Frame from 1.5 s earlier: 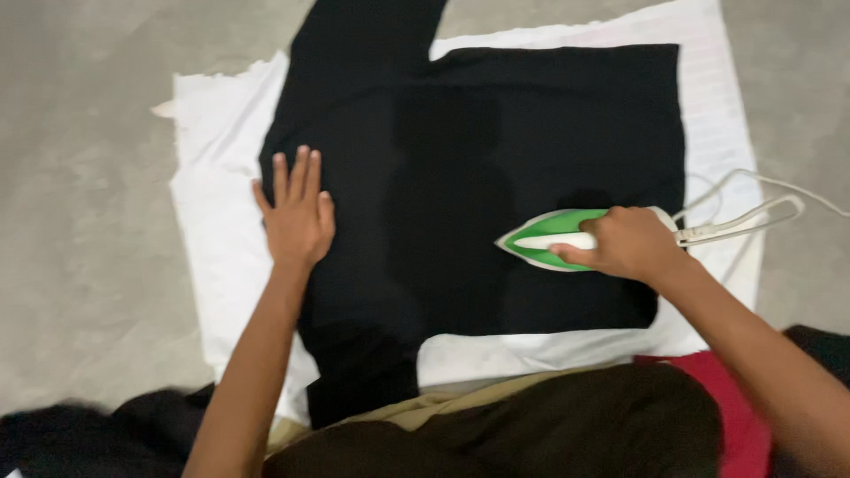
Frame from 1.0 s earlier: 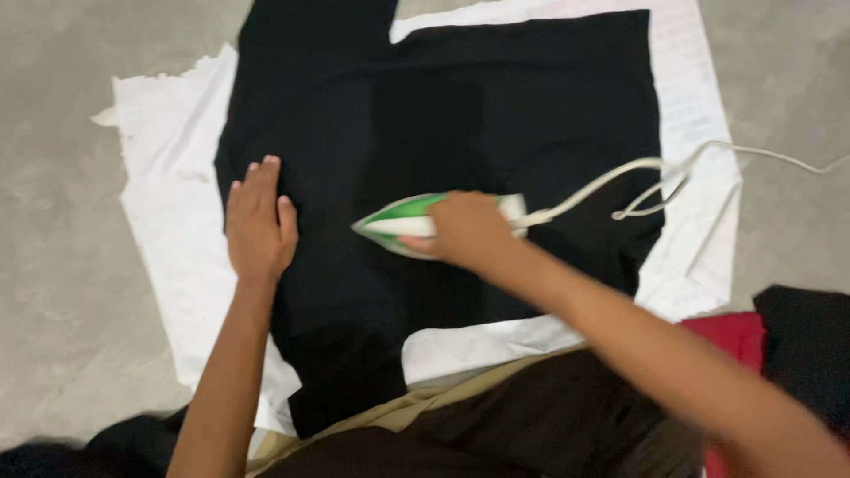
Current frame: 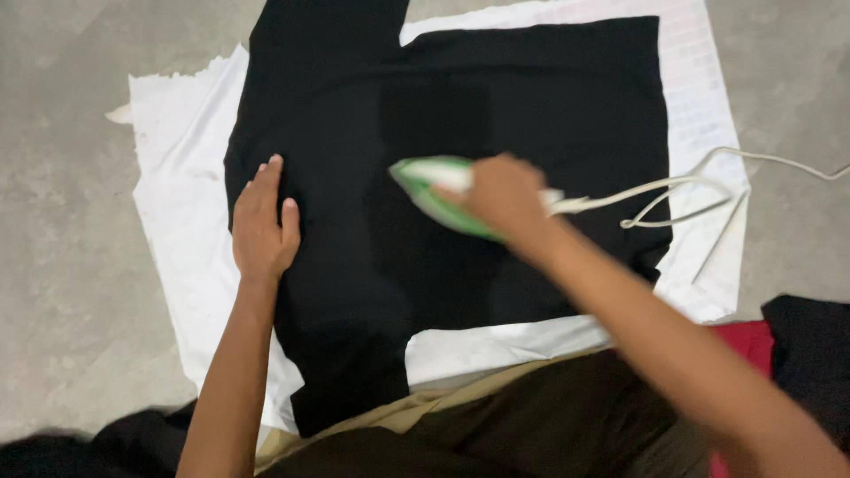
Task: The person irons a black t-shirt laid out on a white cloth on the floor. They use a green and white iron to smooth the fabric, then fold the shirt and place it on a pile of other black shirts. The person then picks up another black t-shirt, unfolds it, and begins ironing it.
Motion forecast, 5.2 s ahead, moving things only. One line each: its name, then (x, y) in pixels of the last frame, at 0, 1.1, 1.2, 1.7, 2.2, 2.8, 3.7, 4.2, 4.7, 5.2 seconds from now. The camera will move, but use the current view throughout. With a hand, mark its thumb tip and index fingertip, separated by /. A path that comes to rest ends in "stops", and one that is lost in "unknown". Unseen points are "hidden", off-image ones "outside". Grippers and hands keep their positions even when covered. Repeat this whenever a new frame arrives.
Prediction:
green and white iron: (469, 198) (477, 124) (446, 127) (372, 109) (602, 118) (450, 120) (347, 114) (605, 125) (493, 243) (533, 262)
left hand: (289, 200)/(277, 157) (306, 204)/(282, 160) (306, 203)/(281, 161) (310, 206)/(287, 162) (305, 207)/(283, 168) (305, 212)/(282, 169) (305, 211)/(280, 168) (306, 210)/(282, 169) (301, 211)/(279, 169) (311, 247)/(285, 194)
right hand: (447, 194)/(484, 189) (436, 114)/(483, 105) (404, 127)/(452, 117) (323, 95)/(371, 86) (571, 105)/(612, 109) (414, 110)/(451, 103) (291, 100)/(345, 92) (575, 112)/(613, 120) (460, 269)/(497, 251) (501, 281)/(537, 263)

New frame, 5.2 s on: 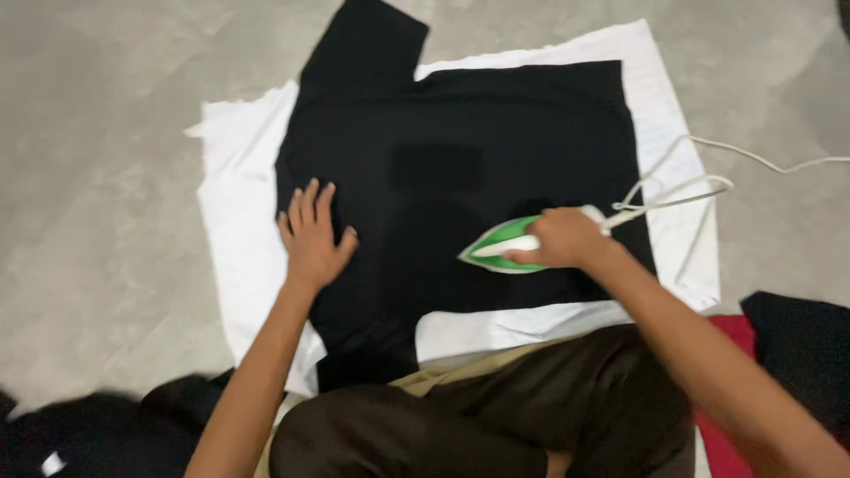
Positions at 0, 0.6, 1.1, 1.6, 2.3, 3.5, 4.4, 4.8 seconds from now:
green and white iron: (534, 243) (379, 249) (546, 263) (484, 266) (575, 220) (442, 172) (485, 142) (576, 153)
left hand: (350, 232)/(332, 188) (349, 311)/(291, 231) (348, 312)/(304, 233) (374, 308)/(324, 230) (374, 309)/(320, 232) (376, 308)/(323, 232) stops
right hand: (507, 257)/(538, 247) (337, 256)/(379, 238) (520, 274)/(555, 267) (455, 287)/(491, 271) (548, 200)/(584, 214) (408, 162)/(445, 161) (458, 122)/(493, 127) (552, 134)/(586, 146)

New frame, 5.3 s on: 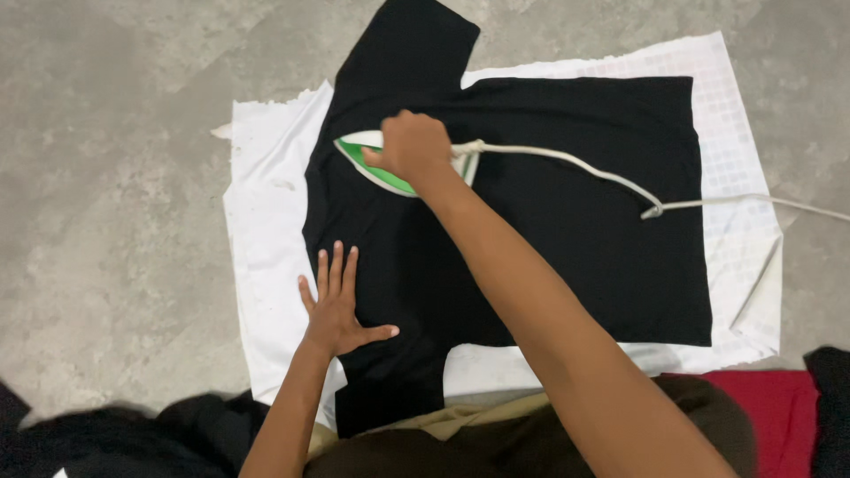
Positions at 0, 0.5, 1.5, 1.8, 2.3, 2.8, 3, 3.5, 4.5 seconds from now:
green and white iron: (404, 161) (639, 146) (419, 162) (592, 165) (544, 207) (505, 231) (627, 219) (476, 231) (355, 187)
left hand: (399, 332)/(353, 249) (398, 330)/(350, 250) (402, 333)/(355, 250) (397, 334)/(351, 250) (396, 332)/(348, 247) (394, 332)/(344, 246) (393, 336)/(341, 248) (386, 299)/(342, 245) (344, 275)/(316, 238)
right hand: (361, 154)/(397, 142) (613, 125)/(661, 134) (380, 153)/(416, 139) (559, 148)/(596, 150) (517, 209)/(547, 200) (475, 241)/(507, 227) (598, 220)/(631, 216) (439, 237)/(472, 221) (310, 181)/(361, 164)

